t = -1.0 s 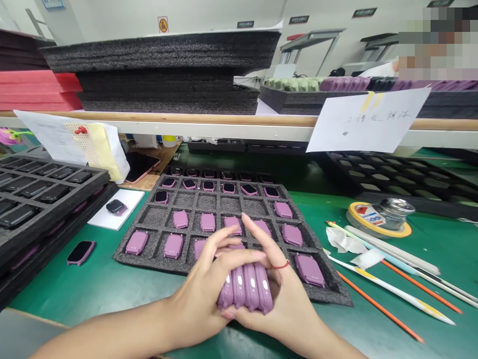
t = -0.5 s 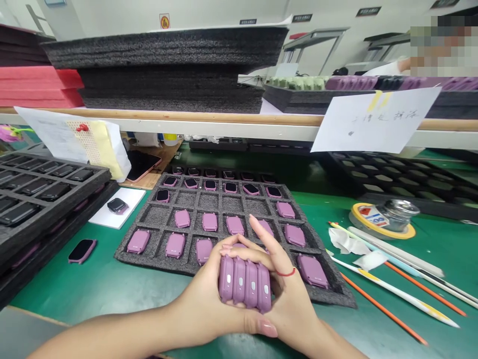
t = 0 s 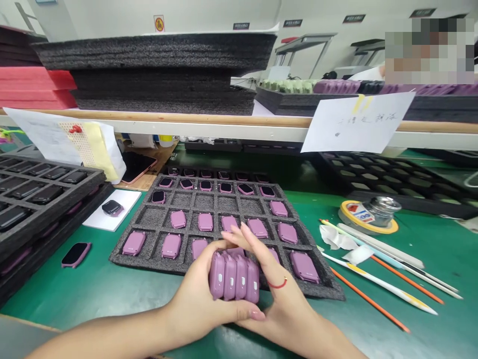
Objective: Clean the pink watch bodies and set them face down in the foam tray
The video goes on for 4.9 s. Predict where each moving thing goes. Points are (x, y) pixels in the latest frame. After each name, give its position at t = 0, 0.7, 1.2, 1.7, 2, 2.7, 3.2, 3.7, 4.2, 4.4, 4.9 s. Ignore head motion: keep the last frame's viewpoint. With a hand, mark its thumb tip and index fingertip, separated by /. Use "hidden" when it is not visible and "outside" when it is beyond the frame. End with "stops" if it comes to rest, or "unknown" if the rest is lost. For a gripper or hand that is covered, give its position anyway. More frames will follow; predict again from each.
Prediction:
stack of pink watch bodies: (235, 277) (229, 274) (230, 264) (234, 266) (230, 264) (228, 264) (229, 265) (229, 266) (229, 267) (230, 269) (233, 273)
orange plastic pry stick: (369, 299) (362, 279) outside (440, 196) (306, 295) (288, 287) (288, 289) (287, 294) (288, 282) (285, 282) (291, 291)
left hand: (265, 314)/(240, 247) (262, 314)/(233, 250) (253, 285)/(232, 233) (259, 294)/(237, 253) (264, 296)/(237, 255) (259, 292)/(236, 257) (259, 290)/(236, 258) (259, 292)/(236, 257) (263, 293)/(238, 259) (262, 294)/(239, 259) (260, 302)/(242, 262)
right hand: (229, 314)/(246, 228) (367, 285)/(369, 290) (452, 228)/(424, 231) (368, 184)/(368, 203) (253, 270)/(251, 279) (241, 274)/(244, 285) (243, 278)/(245, 289) (241, 282)/(244, 291) (241, 274)/(243, 285) (239, 273)/(242, 286) (239, 280)/(244, 301)

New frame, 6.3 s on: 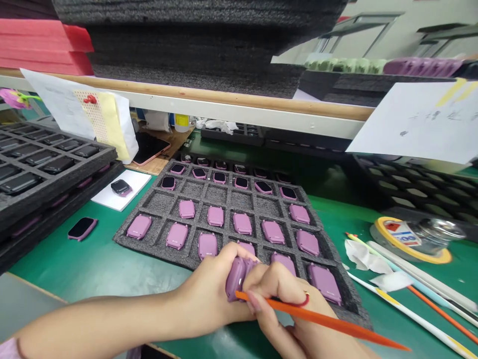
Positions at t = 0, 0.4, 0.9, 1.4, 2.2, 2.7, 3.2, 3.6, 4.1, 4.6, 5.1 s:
stack of pink watch bodies: (240, 277) (240, 278) (246, 277) (242, 272) (239, 270) (239, 270) (237, 271) (237, 277) (244, 284) (236, 267) (238, 273)
orange plastic pry stick: (321, 320) (320, 321) (466, 312) (358, 283) stops
small folded white wipe: (392, 281) (392, 281) (402, 278) (408, 276) (455, 217) (282, 299) (258, 293) (240, 284) (243, 274) (236, 286) (238, 285)
left hand: (274, 318)/(253, 267) (275, 318)/(252, 268) (275, 321)/(250, 263) (264, 300)/(248, 258) (263, 297)/(248, 257) (269, 314)/(252, 261) (267, 310)/(250, 266) (262, 312)/(246, 271) (267, 317)/(250, 270) (269, 316)/(249, 265) (272, 320)/(252, 267)
right hand: (254, 287)/(257, 311) (253, 288)/(256, 313) (377, 274)/(369, 289) (388, 274)/(388, 294) (454, 214)/(467, 222) (274, 280)/(270, 280) (243, 279)/(239, 279) (247, 277)/(237, 288) (249, 274)/(234, 283) (245, 277)/(232, 281) (243, 273)/(233, 276)

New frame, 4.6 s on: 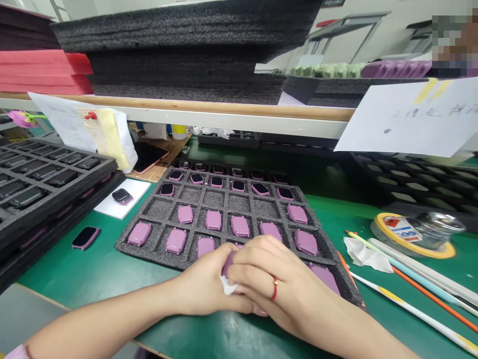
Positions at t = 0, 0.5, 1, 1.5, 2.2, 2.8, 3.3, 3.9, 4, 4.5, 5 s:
stack of pink watch bodies: (233, 269) (235, 275) (245, 285) (246, 286) (244, 287) (242, 277) (244, 281) (234, 272) (243, 285) (234, 272) (245, 282)
small folded white wipe: (229, 286) (230, 285) (237, 272) (250, 262) (235, 279) (407, 247) (462, 275) stops
crumpled white wipe: (367, 254) (367, 254) (367, 254) (367, 254) (367, 254) (367, 254) (347, 236) (228, 298) (239, 269) (230, 296) (246, 257)
left hand: (265, 316)/(246, 268) (267, 320)/(249, 269) (268, 325)/(252, 269) (273, 330)/(254, 266) (269, 327)/(254, 269) (265, 315)/(249, 268) (270, 330)/(247, 268) (263, 323)/(244, 271) (266, 326)/(246, 269) (265, 321)/(245, 270) (268, 325)/(246, 270)
right hand: (239, 278)/(227, 283) (237, 274)/(228, 278) (241, 273)/(233, 281) (248, 262)/(238, 261) (243, 275)/(235, 283) (376, 236)/(385, 239) (344, 233)/(345, 239) (236, 274)/(233, 279) (242, 262)/(238, 267) (246, 277)/(241, 280) (251, 261)/(247, 266)

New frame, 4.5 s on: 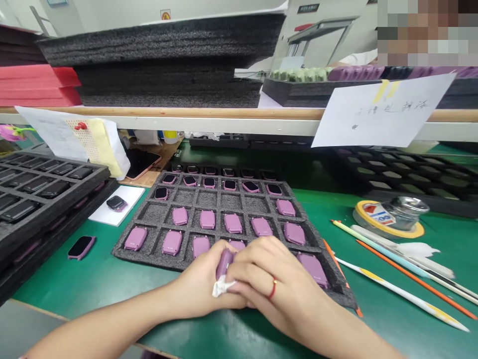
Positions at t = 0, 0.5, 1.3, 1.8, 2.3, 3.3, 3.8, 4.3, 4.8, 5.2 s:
stack of pink watch bodies: (227, 267) (239, 276) (238, 274) (240, 275) (253, 290) (258, 289) (251, 289) (245, 293) (240, 292) (241, 295)
crumpled white wipe: (222, 287) (235, 250) (255, 241) (355, 248) stops
left hand: (257, 310)/(238, 264) (260, 313)/(239, 265) (263, 310)/(240, 260) (270, 312)/(242, 255) (249, 272)/(255, 255) (257, 297)/(261, 264) (256, 292)/(258, 257) (261, 303)/(261, 260) (270, 332)/(251, 269) (260, 319)/(254, 273)
right hand: (237, 270)/(233, 274) (241, 255)/(238, 259) (254, 230)/(261, 240) (277, 264)/(272, 219) (236, 290)/(245, 228) (243, 299)/(249, 228) (235, 296)/(245, 229) (230, 298)/(238, 235) (266, 340)/(266, 224) (275, 253)/(247, 220)

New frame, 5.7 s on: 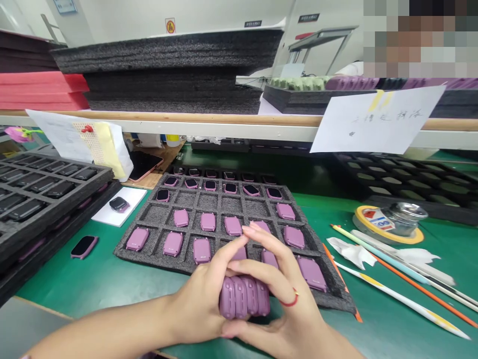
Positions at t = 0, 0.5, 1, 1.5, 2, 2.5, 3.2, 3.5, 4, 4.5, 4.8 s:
stack of pink watch bodies: (244, 297) (261, 293) (235, 285) (234, 283) (225, 269) (230, 272) (230, 271) (232, 275) (231, 269) stops
orange plastic pry stick: (341, 281) (341, 281) (341, 281) (341, 281) (341, 281) (360, 261) (449, 195) (322, 272) (321, 276) (321, 275) (322, 281)
left hand: (261, 327)/(244, 238) (259, 318)/(245, 232) (255, 312)/(248, 239) (263, 333)/(247, 273) (254, 295)/(238, 249) (246, 288)/(240, 249) (247, 287)/(247, 259) (250, 296)/(249, 264) (253, 292)/(248, 262) (253, 289)/(247, 260) (253, 287)/(246, 260)
right hand: (223, 323)/(234, 266) (276, 306)/(273, 259) (246, 303)/(249, 274) (265, 287)/(261, 300) (260, 289)/(255, 289) (370, 263)/(366, 267) (387, 183)/(375, 199) (284, 261)/(277, 272) (275, 270)/(270, 278) (271, 267)/(268, 277) (266, 265)/(267, 274)

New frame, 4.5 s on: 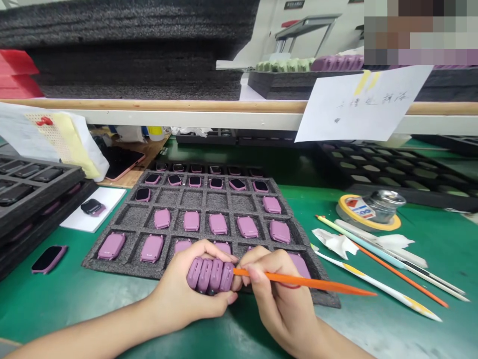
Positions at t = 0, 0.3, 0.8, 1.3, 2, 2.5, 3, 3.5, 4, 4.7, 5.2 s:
orange plastic pry stick: (304, 282) (305, 288) (304, 285) (311, 282) (295, 275) (293, 273) (293, 272) (294, 271) (318, 274) (360, 292) (360, 292)
left hand: (234, 298)/(228, 265) (234, 295)/(227, 264) (234, 293)/(226, 264) (236, 300)/(228, 267) (236, 297)/(229, 267) (236, 298)/(230, 267) (237, 300)/(228, 268) (237, 298)/(228, 269) (234, 298)/(226, 267) (229, 288)/(223, 264) (228, 285)/(222, 262)
right hand: (251, 275)/(248, 286) (247, 272)/(247, 283) (246, 271)/(247, 281) (259, 270)/(253, 282) (254, 264)/(249, 282) (253, 261)/(251, 281) (253, 262)/(251, 281) (254, 263)/(251, 283) (281, 262)/(274, 283) (356, 237)/(353, 242) (389, 236)/(393, 234)

